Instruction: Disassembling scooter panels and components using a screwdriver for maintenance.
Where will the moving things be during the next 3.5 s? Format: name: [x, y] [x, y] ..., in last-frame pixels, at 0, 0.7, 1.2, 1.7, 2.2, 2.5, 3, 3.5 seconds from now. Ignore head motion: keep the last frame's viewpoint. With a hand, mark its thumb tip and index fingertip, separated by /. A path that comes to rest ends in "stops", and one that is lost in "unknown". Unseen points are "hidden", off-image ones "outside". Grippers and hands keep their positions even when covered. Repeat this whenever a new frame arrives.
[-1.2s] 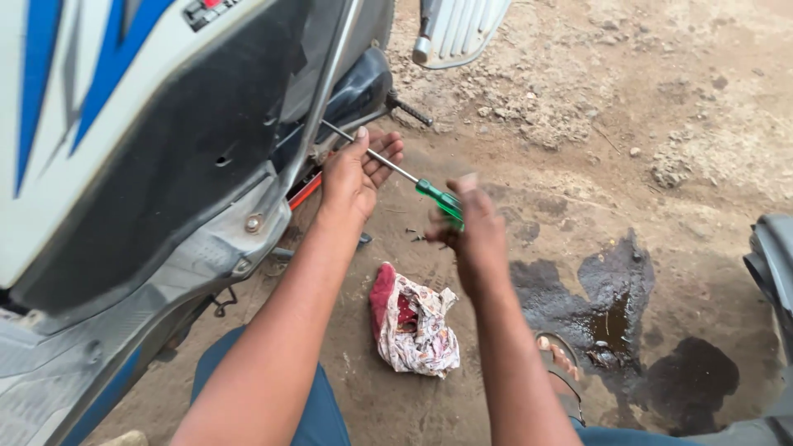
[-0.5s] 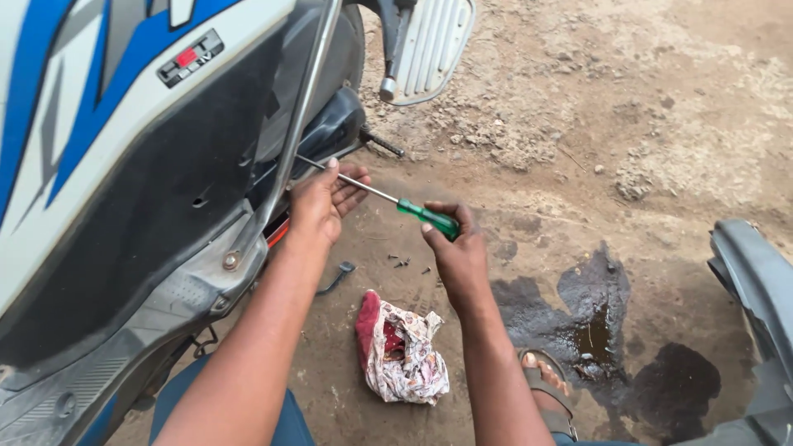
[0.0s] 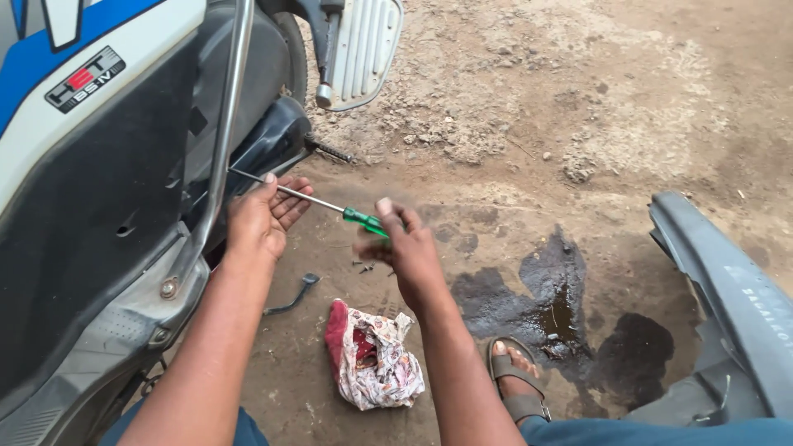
green-handled screwdriver: [322, 204] [325, 206] [322, 210] [329, 206] [335, 208] [339, 208] [411, 241] [466, 266]
left hand: [270, 175]/[290, 179] [266, 175]/[287, 177] [251, 178]/[261, 172] [223, 184]/[213, 177] [229, 182]/[228, 174] [237, 181]/[238, 171] [305, 222]/[302, 223] [351, 282]/[353, 284]
right hand: [378, 206]/[375, 210] [380, 218]/[377, 212] [377, 219]/[369, 221] [366, 225]/[370, 214] [372, 232]/[370, 222] [378, 231]/[375, 219] [457, 243]/[450, 239] [484, 293]/[493, 287]

